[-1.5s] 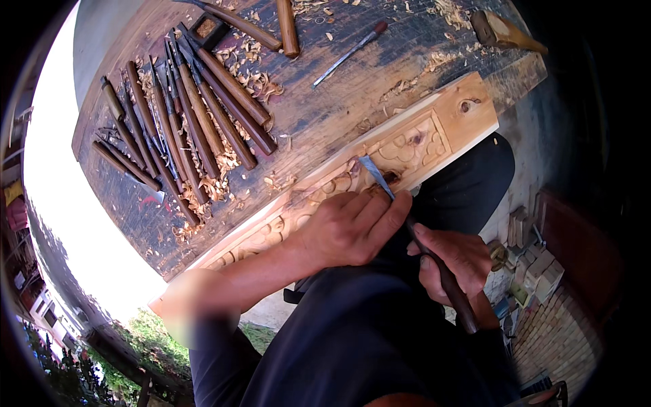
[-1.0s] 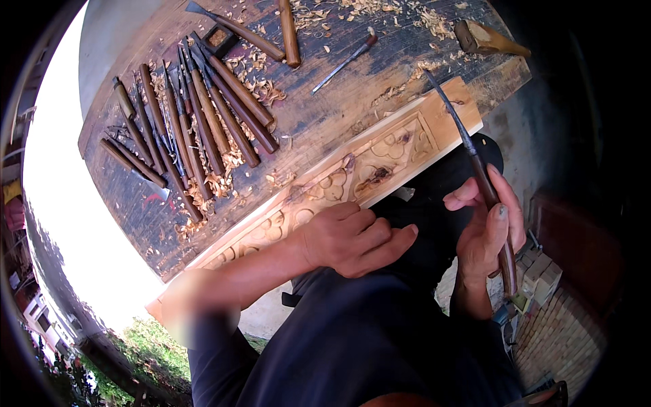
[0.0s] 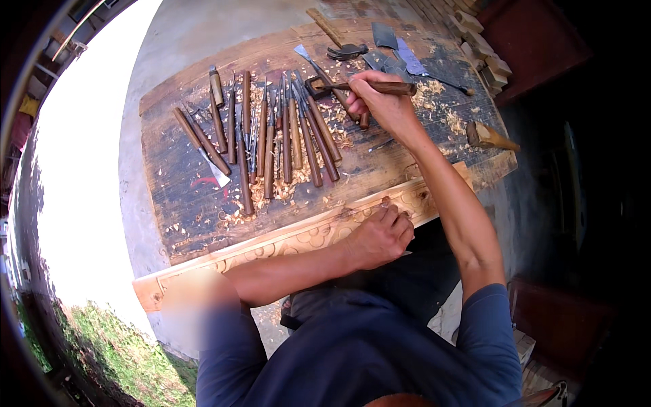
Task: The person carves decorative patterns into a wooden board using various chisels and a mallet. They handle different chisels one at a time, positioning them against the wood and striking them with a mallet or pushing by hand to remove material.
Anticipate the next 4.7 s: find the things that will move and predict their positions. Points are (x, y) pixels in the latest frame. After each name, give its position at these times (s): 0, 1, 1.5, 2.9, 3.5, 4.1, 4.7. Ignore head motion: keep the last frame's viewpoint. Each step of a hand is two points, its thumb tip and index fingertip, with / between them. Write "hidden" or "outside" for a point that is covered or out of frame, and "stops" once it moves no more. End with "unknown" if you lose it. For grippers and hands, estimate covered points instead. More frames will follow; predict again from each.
long flat chisel with dark wooden handle: (364, 88) (362, 269) (359, 263) (371, 249) (372, 252) (369, 258) (368, 256)
left hand: (406, 240)/(407, 222) (379, 218)/(381, 217) (381, 236)/(376, 221) (378, 246)/(377, 225) (373, 255)/(376, 227) (369, 245)/(369, 229) (376, 258)/(370, 226)
right hand: (352, 82)/(347, 87) (345, 307)/(362, 278) (343, 310)/(359, 275) (354, 302)/(367, 267) (349, 306)/(359, 266) (351, 313)/(353, 273) (347, 298)/(366, 276)

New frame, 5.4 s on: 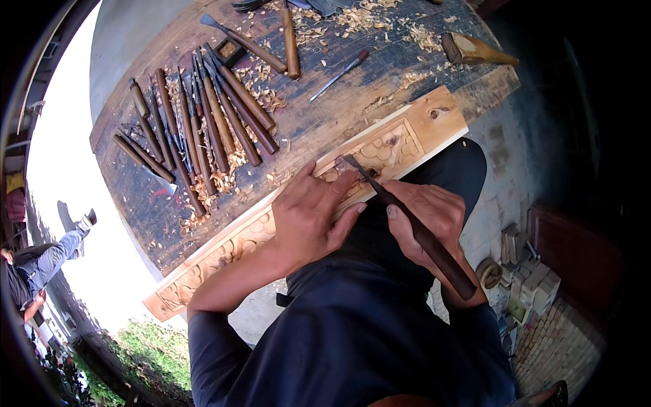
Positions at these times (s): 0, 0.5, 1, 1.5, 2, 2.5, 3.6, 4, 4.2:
long flat chisel with dark wooden handle: (415, 226) (424, 204) (426, 206) (412, 216) (404, 225) (409, 223) (392, 231) (411, 221) (402, 227)
left hand: (358, 208)/(354, 172) (360, 224)/(372, 171) (355, 221)/(370, 173) (353, 214)/(368, 173) (356, 214)/(364, 174) (359, 213)/(359, 169) (351, 220)/(358, 173) (353, 217)/(364, 170) (352, 218)/(364, 173)
right hand: (390, 207)/(390, 183) (417, 199)/(403, 180) (418, 196)/(401, 181) (414, 205)/(395, 188) (411, 211)/(398, 187) (410, 220)/(395, 195) (391, 219)/(380, 194) (406, 214)/(397, 185) (402, 221)/(387, 195)

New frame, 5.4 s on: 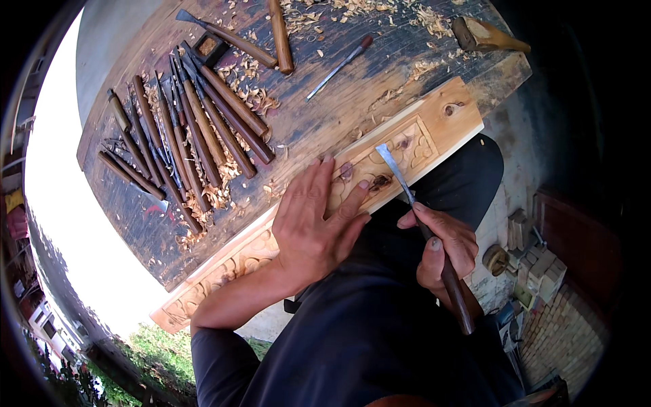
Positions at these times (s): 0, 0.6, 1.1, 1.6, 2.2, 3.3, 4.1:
long flat chisel with dark wooden handle: (432, 239) (422, 239) (467, 215) (514, 228) (333, 261) (333, 256) (340, 252)
carved wooden board: (320, 201) (320, 201) (309, 205) (294, 221) (322, 203) stops
left hand: (360, 218)/(363, 180) (360, 228)/(353, 166) (334, 229)/(326, 162) (361, 248)/(347, 197) (280, 257)/(353, 211) (309, 304)/(343, 221) (329, 281)/(346, 214)
right hand: (431, 235)/(422, 201) (414, 222)/(401, 199) (451, 196)/(448, 179) (478, 176)/(485, 162) (314, 302)/(320, 280) (329, 332)/(309, 288) (320, 329)/(313, 283)

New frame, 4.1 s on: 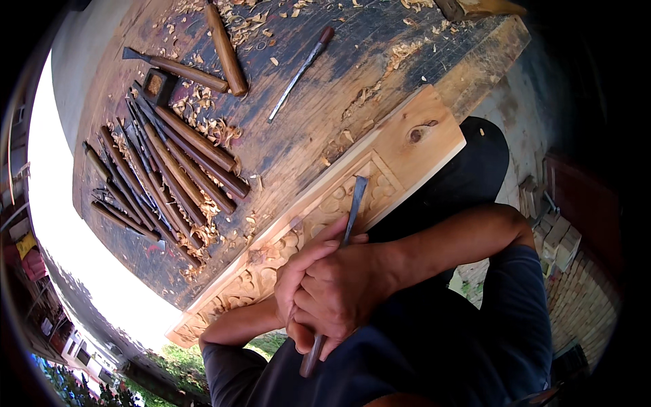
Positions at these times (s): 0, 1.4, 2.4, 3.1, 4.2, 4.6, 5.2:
long flat chisel with dark wooden handle: (333, 276) (328, 263) (299, 252) (314, 261) (356, 281) (513, 315) (432, 261)
right hand: (321, 350)/(310, 308) (312, 336)/(316, 287) (262, 299)/(285, 261) (280, 307)/(302, 280) (316, 284)/(354, 283) (516, 359)/(522, 274) (434, 275)/(436, 250)

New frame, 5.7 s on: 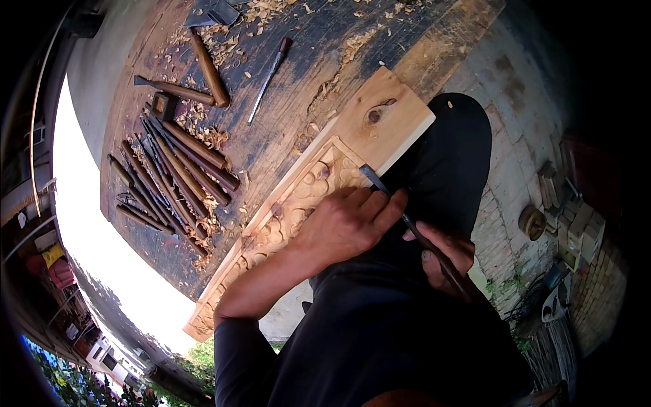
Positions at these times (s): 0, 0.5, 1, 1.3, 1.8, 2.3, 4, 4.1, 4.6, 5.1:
long flat chisel with dark wooden handle: (419, 235) (414, 223) (421, 224) (419, 222) (419, 219) (415, 217) (415, 214) (416, 211) (413, 210) (419, 200)
left hand: (376, 215)/(401, 192) (374, 209)/(399, 184) (375, 213)/(401, 185) (380, 213)/(402, 187) (381, 209)/(400, 186) (381, 201)/(396, 180) (382, 198)/(394, 178) (383, 197)/(394, 177) (382, 195)/(392, 174) (388, 194)/(394, 168)
right hand: (428, 249)/(419, 222) (420, 235)/(413, 210) (428, 235)/(417, 209) (431, 236)/(418, 210) (426, 234)/(416, 209) (424, 224)/(411, 202) (423, 219)/(409, 200) (423, 216)/(410, 198) (419, 209)/(406, 192) (426, 204)/(407, 183)

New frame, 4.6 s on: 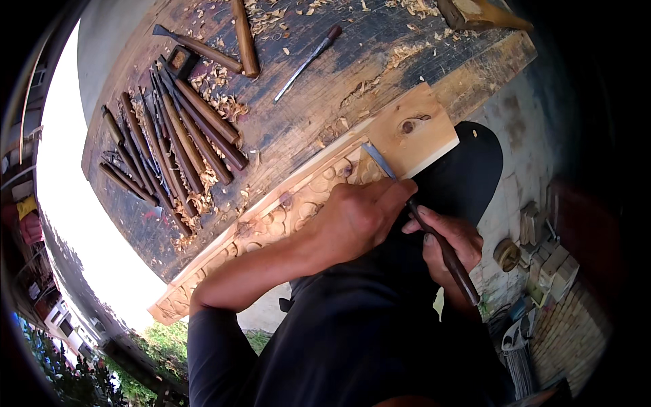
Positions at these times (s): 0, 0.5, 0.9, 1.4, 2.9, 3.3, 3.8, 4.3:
long flat chisel with dark wooden handle: (423, 224) (432, 215) (483, 200) (480, 185) (466, 132) (463, 128) (460, 128) (455, 128)
left hand: (393, 204)/(409, 185) (400, 204)/(413, 180) (413, 240)/(428, 223) (409, 259)/(407, 245) (492, 185)/(482, 97) (489, 182)/(478, 87) (488, 183)/(470, 84) (488, 178)/(462, 84)
right hand: (426, 224)/(422, 206) (435, 220)/(426, 197) (480, 228)/(486, 190) (475, 209)/(491, 174) (490, 125)/(468, 122) (483, 114)/(466, 120) (479, 112)/(462, 115) (471, 114)/(460, 121)

